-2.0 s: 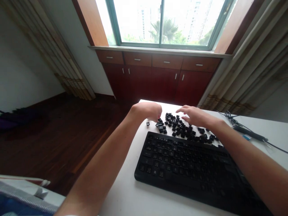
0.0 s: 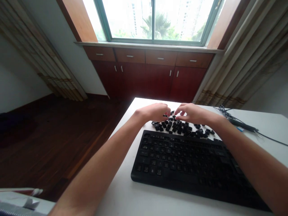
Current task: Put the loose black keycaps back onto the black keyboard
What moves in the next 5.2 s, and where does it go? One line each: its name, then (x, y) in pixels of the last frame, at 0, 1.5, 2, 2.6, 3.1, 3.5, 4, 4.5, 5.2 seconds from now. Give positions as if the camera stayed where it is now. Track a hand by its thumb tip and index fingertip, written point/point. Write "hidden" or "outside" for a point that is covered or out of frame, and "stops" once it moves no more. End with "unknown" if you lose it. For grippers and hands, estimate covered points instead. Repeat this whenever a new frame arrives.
left hand: (167, 120)/(170, 118) (171, 121)/(173, 122) (170, 125)/(174, 124) (167, 122)/(174, 123) (168, 124)/(172, 124) (168, 121)/(171, 123) (166, 120)/(170, 122) (167, 122)/(170, 125) (179, 123)/(180, 119)
right hand: (176, 119)/(175, 118) (186, 126)/(181, 125) (183, 132)/(180, 128) (183, 129)/(181, 127) (182, 130)/(181, 127) (184, 130)/(181, 127) (186, 128)/(181, 126) (181, 132)/(177, 131) (184, 125)/(179, 120)

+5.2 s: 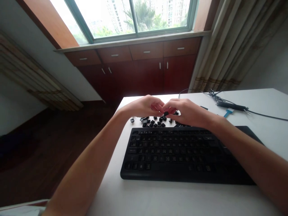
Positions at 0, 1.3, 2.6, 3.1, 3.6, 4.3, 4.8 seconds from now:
black keycap: (166, 113) (166, 111) (188, 128) (203, 154) (203, 159) hidden hidden
left hand: (163, 116)/(166, 111) (164, 115)/(170, 111) (187, 127)/(190, 124) (159, 148)/(166, 146) (147, 161)/(155, 157) (137, 171)/(144, 165) (138, 170)/(144, 165)
right hand: (169, 117)/(163, 112) (168, 115)/(163, 112) (192, 133)/(187, 127) (213, 160)/(203, 155) (216, 166)/(204, 160) (214, 165)/(206, 156) (216, 168)/(202, 160)

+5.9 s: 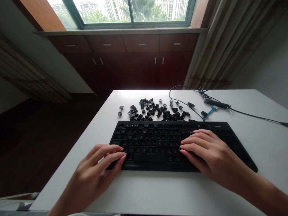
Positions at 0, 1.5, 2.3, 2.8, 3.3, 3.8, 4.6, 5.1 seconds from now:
left hand: (119, 160)/(123, 157) (120, 158)/(128, 151) (157, 116)/(160, 117) (158, 120)/(159, 120) (157, 121)/(158, 120) (159, 113)/(162, 113) stops
right hand: (188, 154)/(183, 153) (167, 119)/(167, 116) (167, 115)/(166, 117) (169, 117)/(168, 117) (169, 117)/(168, 118) (169, 115)/(167, 115) (171, 112)/(168, 111) (170, 114)/(167, 113)

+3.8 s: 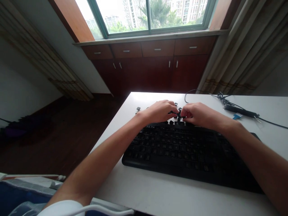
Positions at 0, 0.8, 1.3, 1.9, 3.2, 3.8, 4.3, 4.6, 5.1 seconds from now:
left hand: (176, 115)/(178, 115) (174, 115)/(177, 116) (174, 115)/(176, 116) (174, 115)/(176, 116) (167, 117)/(170, 116) (167, 118)/(170, 116) (170, 118)/(172, 117) (167, 118)/(169, 116) (167, 114)/(169, 115)
right hand: (185, 119)/(183, 118) (187, 115)/(184, 114) (187, 117)/(182, 116) (184, 120)/(180, 116) (184, 118)/(185, 119) (184, 116)/(183, 118) (185, 116)/(183, 118) (185, 114)/(184, 116) (174, 118)/(170, 119)

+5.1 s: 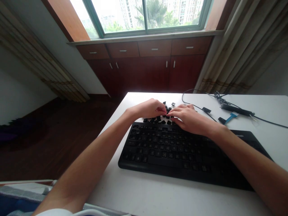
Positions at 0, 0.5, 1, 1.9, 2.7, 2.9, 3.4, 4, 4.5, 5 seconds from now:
right hand: (172, 119)/(168, 119) (171, 119)/(168, 119) (170, 120)/(168, 121) (176, 113)/(171, 107) (175, 116)/(168, 112) (175, 115)/(168, 112) (174, 116)/(169, 113) (172, 118)/(171, 114) (169, 118)/(168, 114) (169, 115)/(167, 111)

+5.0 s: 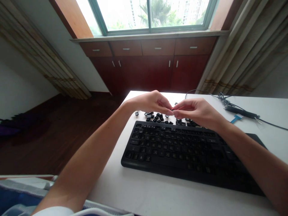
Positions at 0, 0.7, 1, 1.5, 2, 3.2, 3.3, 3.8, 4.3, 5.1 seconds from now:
black keycap: (173, 111) (172, 138) (169, 144) (171, 147) (171, 147) (171, 147) hidden hidden hidden hidden
left hand: (172, 115)/(172, 113) (153, 129)/(150, 124) (152, 129)/(151, 125) (152, 122)/(150, 120) (155, 122)/(151, 119) (156, 122)/(152, 120) (156, 122)/(152, 120) (157, 123)/(153, 120) (162, 114)/(163, 113) (168, 116)/(170, 116)
right hand: (174, 114)/(172, 110) (173, 138)/(173, 139) (169, 145)/(171, 146) (171, 145)/(174, 147) (172, 147)/(173, 148) (173, 150)/(173, 149) (172, 150)/(173, 149) (170, 142)/(178, 140) (172, 142)/(179, 138) (222, 121)/(224, 120)

